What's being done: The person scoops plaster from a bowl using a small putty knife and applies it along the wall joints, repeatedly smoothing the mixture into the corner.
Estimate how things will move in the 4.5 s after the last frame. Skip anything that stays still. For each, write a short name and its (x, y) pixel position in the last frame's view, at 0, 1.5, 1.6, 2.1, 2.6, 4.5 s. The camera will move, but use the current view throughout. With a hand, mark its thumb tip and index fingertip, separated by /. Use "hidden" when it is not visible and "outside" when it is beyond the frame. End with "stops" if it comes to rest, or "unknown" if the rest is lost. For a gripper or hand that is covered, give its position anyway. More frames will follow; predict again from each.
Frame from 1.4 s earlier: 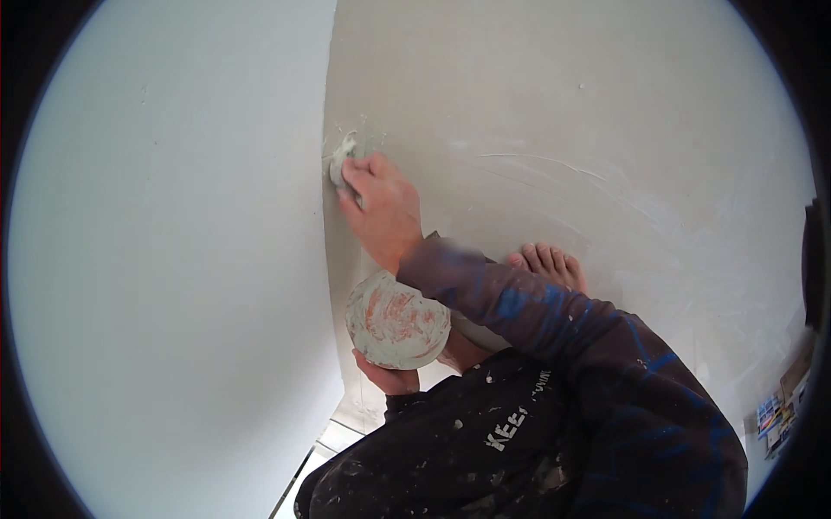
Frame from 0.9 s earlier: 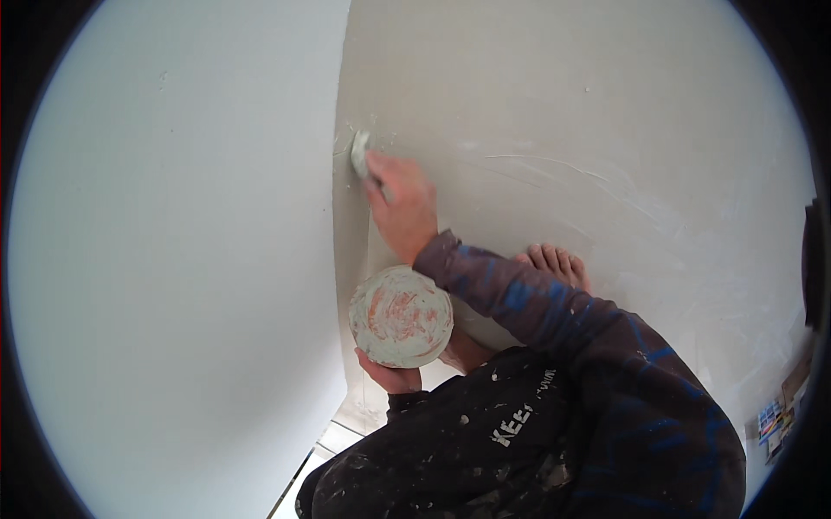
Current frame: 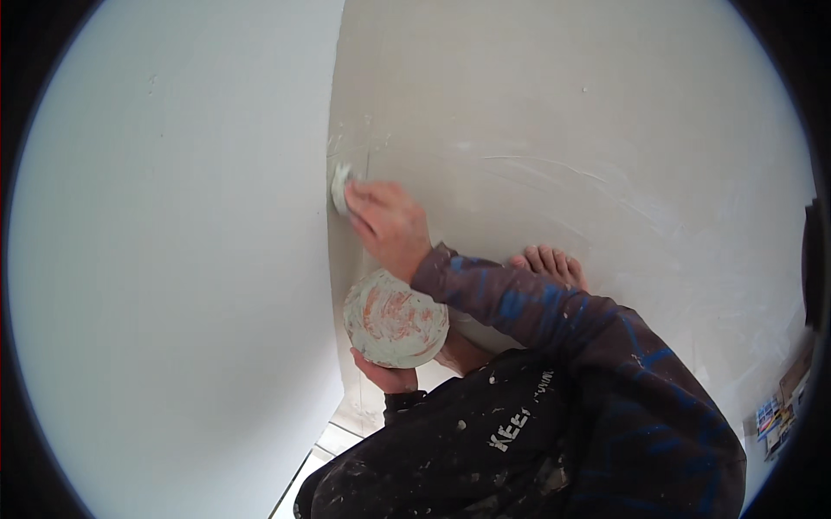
small putty knife: (343, 189) (403, 166) (389, 144) (384, 154) (401, 168) (371, 150)
right hand: (362, 207)/(355, 182) (413, 139)/(417, 131) (408, 136)/(409, 123) (400, 136)/(410, 131) (405, 160)/(423, 150) (375, 182)/(374, 147)

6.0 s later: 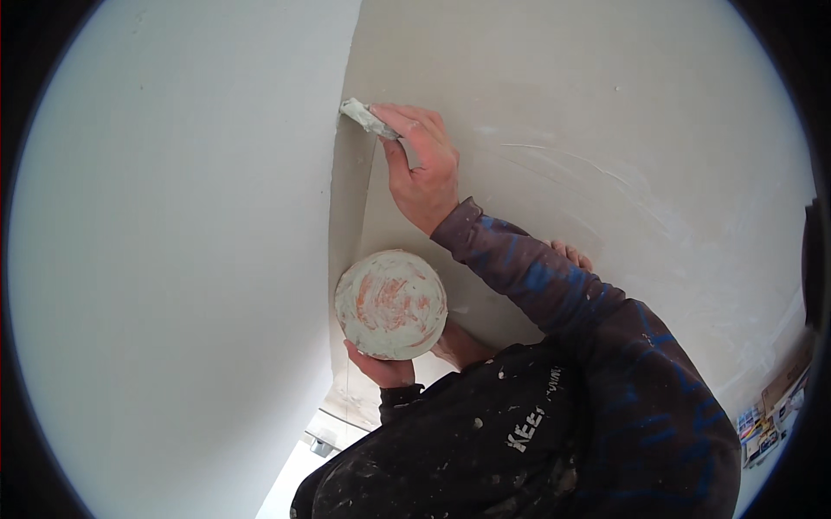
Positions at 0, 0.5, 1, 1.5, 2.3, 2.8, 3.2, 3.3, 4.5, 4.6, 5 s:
plaster-coated orange bowl: (391, 305) (388, 304) (390, 305) (385, 304) (412, 297) (413, 293) (416, 295) (408, 303) (410, 301) (411, 306) (400, 322)
small putty knife: (366, 119) (412, 108) (470, 104) (407, 149) (390, 164) (440, 194) (393, 59) (357, 82) (423, 260) (437, 283) (438, 292)
left hand: (344, 340)/(355, 308) (342, 341)/(354, 310) (346, 339)/(356, 307) (336, 344)/(349, 311) (347, 327)/(365, 289) (353, 320)/(372, 285) (356, 326)/(376, 293) (352, 334)/(370, 303) (358, 326)/(370, 297) (362, 329)/(373, 301) (362, 349)/(367, 315)
right hand: (393, 143)/(376, 114) (415, 149)/(408, 119) (465, 134)/(462, 102) (437, 144)/(421, 134) (399, 156)/(389, 147) (440, 199)/(432, 169) (386, 51)/(389, 44) (360, 64)/(364, 54) (427, 265)/(418, 244) (443, 293)/(432, 273) (458, 309)/(433, 298)

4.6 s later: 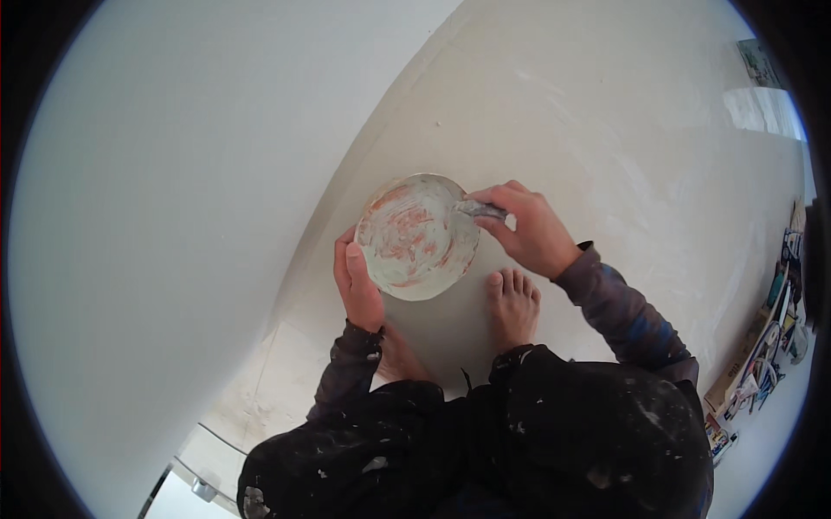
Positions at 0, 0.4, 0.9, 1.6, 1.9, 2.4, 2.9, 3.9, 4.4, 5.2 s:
plaster-coated orange bowl: (417, 237) (417, 240) (418, 238) (420, 238) (420, 232) (400, 256) stops
small putty knife: (476, 209) (455, 229) (425, 272) (431, 269) (445, 259) (469, 28) (491, 17) (477, 16) (459, 45) (380, 85)
left hand: (347, 245)/(365, 224) (360, 255)/(364, 229) (364, 267)/(361, 234) (352, 263)/(363, 230) (344, 253)/(358, 228) (327, 276)/(344, 251) (324, 274)/(343, 249) (326, 272)/(345, 245) (322, 278)/(342, 250) (327, 285)/(345, 255)
right hand: (480, 219)/(474, 198) (465, 255)/(450, 233) (444, 277)/(440, 259) (439, 275)/(438, 258) (455, 251)/(446, 238) (474, 48)/(470, 32) (496, 26)/(499, 17) (493, 30)/(486, 19) (466, 53)/(463, 44) (392, 109)/(386, 93)

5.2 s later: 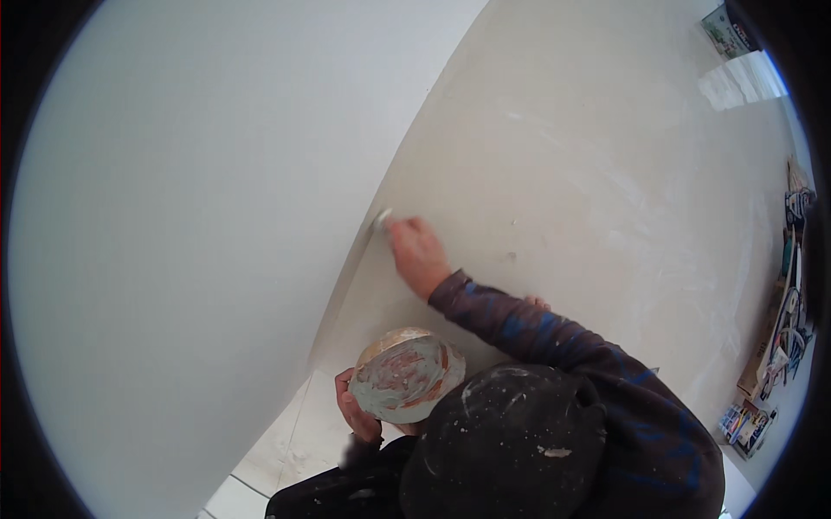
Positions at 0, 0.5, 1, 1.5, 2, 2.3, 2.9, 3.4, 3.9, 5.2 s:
plaster-coated orange bowl: (406, 375) (406, 371) (416, 374) (401, 372) (409, 372) (410, 363) (408, 356) (409, 340) (406, 360) (413, 375)
small putty knife: (383, 221) (423, 184) (448, 161) (413, 132) (379, 278) (439, 254) (461, 251) (457, 215) (473, 204) (404, 236)
left hand: (342, 396)/(359, 371) (345, 392)/(356, 367) (357, 391)/(362, 363) (344, 386)/(360, 364) (351, 372)/(367, 357) (344, 364)/(368, 348) (345, 367)/(361, 354) (346, 351)/(365, 343) (341, 360)/(365, 351) (352, 372)/(362, 360)
right hand: (395, 242)/(389, 227) (434, 209)/(423, 189) (448, 179)/(446, 168) (430, 142)/(418, 134) (393, 270)/(388, 262) (445, 255)/(441, 244) (474, 248)/(460, 243) (466, 207)/(449, 203) (487, 194)/(468, 181) (416, 244)/(409, 236)

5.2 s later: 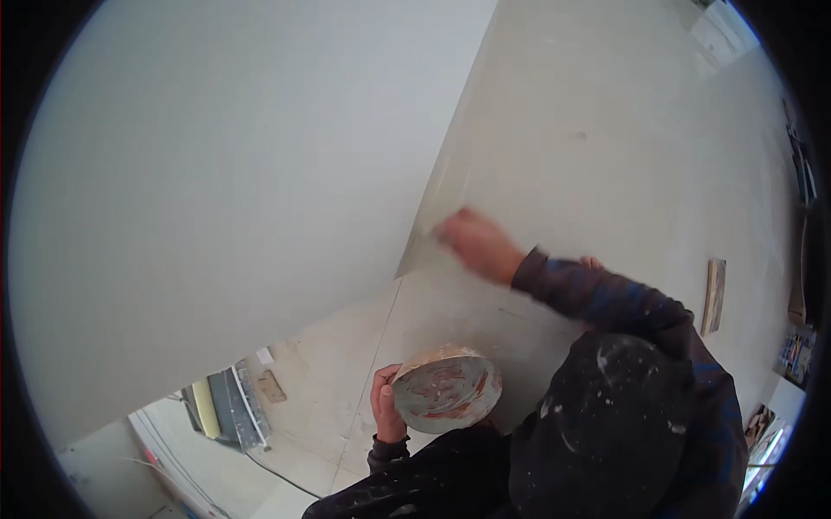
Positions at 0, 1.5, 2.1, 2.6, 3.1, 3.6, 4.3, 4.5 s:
plaster-coated orange bowl: (447, 388) (443, 396) (444, 395) (444, 395) (440, 396) (411, 382) (464, 392) (456, 397)
small putty knife: (435, 234) (443, 264) (470, 181) (430, 268) (436, 243) (476, 160) (459, 273) (465, 286)
left hand: (380, 389)/(397, 369) (378, 393)/(401, 375) (378, 391)/(401, 374) (377, 394)/(402, 375) (372, 398)/(395, 378) (369, 380)/(390, 364) (387, 401)/(410, 380) (383, 404)/(404, 384)
right hand: (450, 242)/(441, 232) (448, 268)/(440, 250) (475, 192)/(470, 173) (445, 290)/(433, 277) (454, 266)/(444, 254) (489, 179)/(484, 172) (478, 280)/(459, 274) (476, 298)/(461, 290)

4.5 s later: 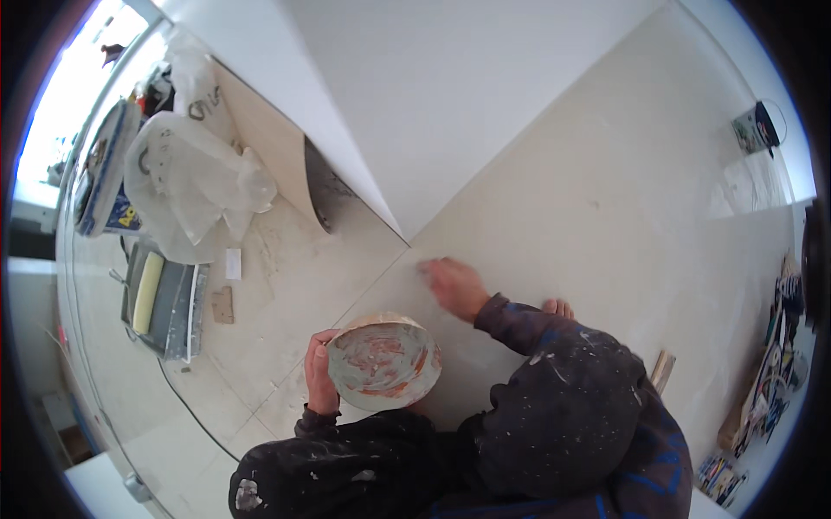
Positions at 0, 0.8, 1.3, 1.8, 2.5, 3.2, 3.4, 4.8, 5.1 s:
plaster-coated orange bowl: (383, 361) (359, 363) (352, 352) (351, 339) (346, 340) (347, 342) (346, 341) hidden (351, 341)
small putty knife: (422, 270) (450, 224) (443, 279) (479, 294) (470, 265) (457, 280) (444, 260) (444, 261) (440, 254)
left hand: (314, 343)/(336, 333) (294, 356)/(314, 342) (287, 351)/(306, 338) (284, 339)/(306, 329) (280, 348)/(298, 338) stops
right hand: (427, 284)/(417, 272) (455, 241)/(446, 230) (451, 282)/(446, 263) (495, 283)/(489, 280) (487, 271)/(475, 270) (469, 279)/(457, 280) (456, 259)/(445, 259) (456, 257)/(445, 260) (449, 254)/(440, 255)

